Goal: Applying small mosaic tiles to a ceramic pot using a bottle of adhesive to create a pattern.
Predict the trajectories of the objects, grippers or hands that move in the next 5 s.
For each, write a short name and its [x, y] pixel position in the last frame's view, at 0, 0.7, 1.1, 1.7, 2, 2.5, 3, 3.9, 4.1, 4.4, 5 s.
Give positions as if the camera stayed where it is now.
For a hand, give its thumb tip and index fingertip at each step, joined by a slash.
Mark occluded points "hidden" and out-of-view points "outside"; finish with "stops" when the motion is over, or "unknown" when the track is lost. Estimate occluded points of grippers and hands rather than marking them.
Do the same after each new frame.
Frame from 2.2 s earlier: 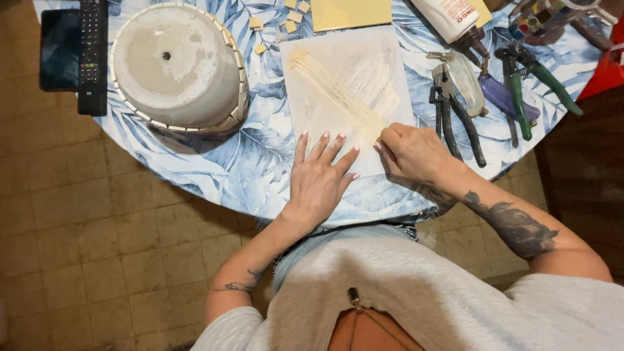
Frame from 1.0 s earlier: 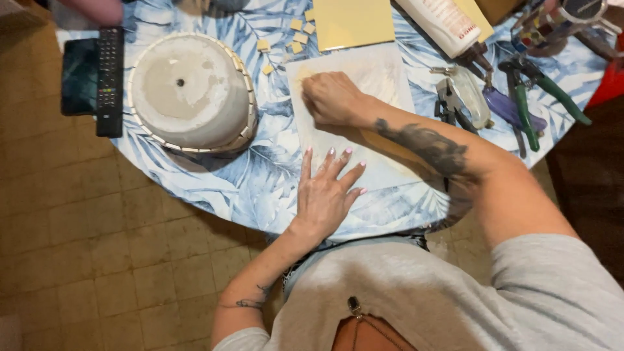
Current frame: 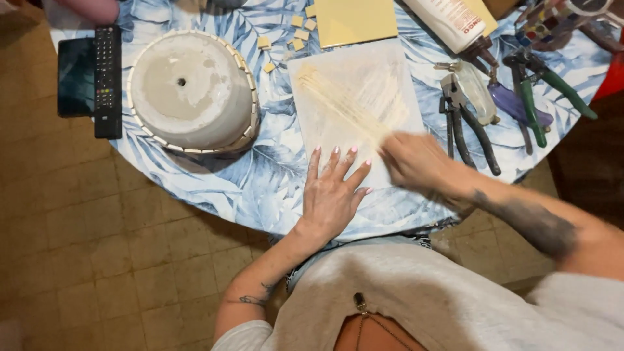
left hand: [370, 190]/[369, 166] [370, 189]/[368, 166] [368, 190]/[367, 166] [380, 165]/[375, 135] [380, 165]/[379, 138] [383, 166]/[377, 137] [386, 165]/[383, 140] [368, 182]/[369, 163] [365, 182]/[369, 163] [366, 183]/[368, 163] [386, 158]/[377, 134]
right hand: [381, 154]/[387, 151] [366, 140]/[374, 137] [364, 141]/[371, 136] [391, 138]/[394, 163] [391, 142]/[393, 166] [390, 148]/[393, 174] [391, 146]/[400, 175] [376, 141]/[385, 141] [313, 85]/[323, 90] [398, 159]/[402, 153] [387, 143]/[387, 166]

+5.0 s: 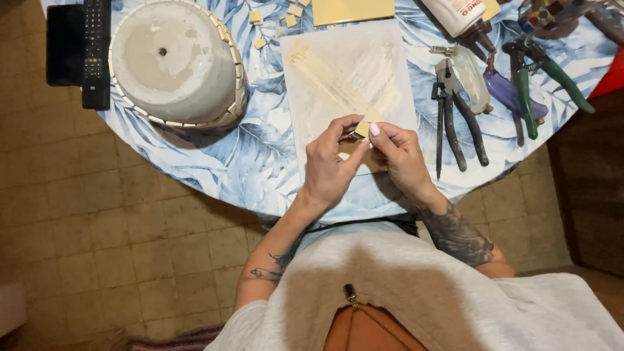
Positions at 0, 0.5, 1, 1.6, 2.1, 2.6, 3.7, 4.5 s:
small yellow mosaic tile: [362, 129] [368, 140] [367, 135] [364, 140] [364, 141] [359, 133] [361, 141] [362, 144]
white adhesive bottle: [458, 13] [458, 13] [458, 13] [458, 13] [460, 16] [462, 20] [489, 64] [494, 71]
left hand: [368, 142]/[360, 116] [368, 152]/[373, 129] [359, 148]/[366, 124] [369, 156]/[370, 143] [369, 155]/[366, 134] [364, 148]/[356, 125] [368, 154]/[361, 132] [369, 155]/[363, 135]
right hand: [371, 126]/[370, 150] [372, 130]/[379, 153] [379, 127]/[382, 153] [372, 142]/[368, 141] unknown

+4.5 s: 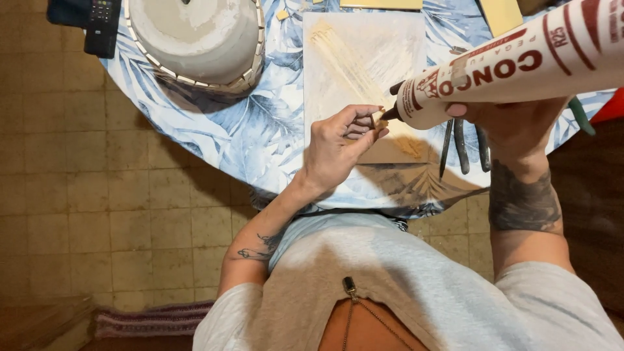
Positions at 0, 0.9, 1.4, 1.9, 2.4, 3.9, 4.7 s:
small yellow mosaic tile: [378, 120] [349, 119] [319, 107] [292, 101] [268, 82] hidden hidden
white adhesive bottle: [517, 64] [465, 2] outside stops
left hand: [383, 132]/[381, 110] [350, 132]/[352, 118] [303, 106]/[325, 105] [286, 106]/[302, 102] [254, 100]/[289, 96] [254, 99]/[245, 74] [262, 115]/[255, 97]
right hand: [445, 113]/[503, 67] outside/[500, 11] [327, 120]/[319, 92] [293, 104]/[295, 88] [265, 80]/[266, 73] [248, 69]/[244, 62] [243, 57]/[248, 55]

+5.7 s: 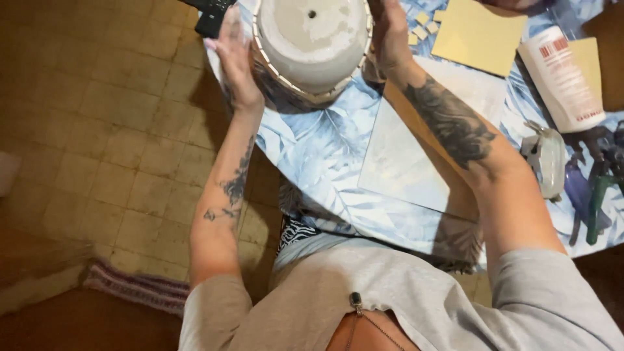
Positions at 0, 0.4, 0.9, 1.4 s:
ceramic pot with mosaic: [312, 43] [310, 30] [313, 37] [362, 76]
left hand: [208, 49]/[230, 11] [235, 14]/outside [231, 16]/outside outside/[352, 32]
right hand: outside outside outside outside/[367, 9]

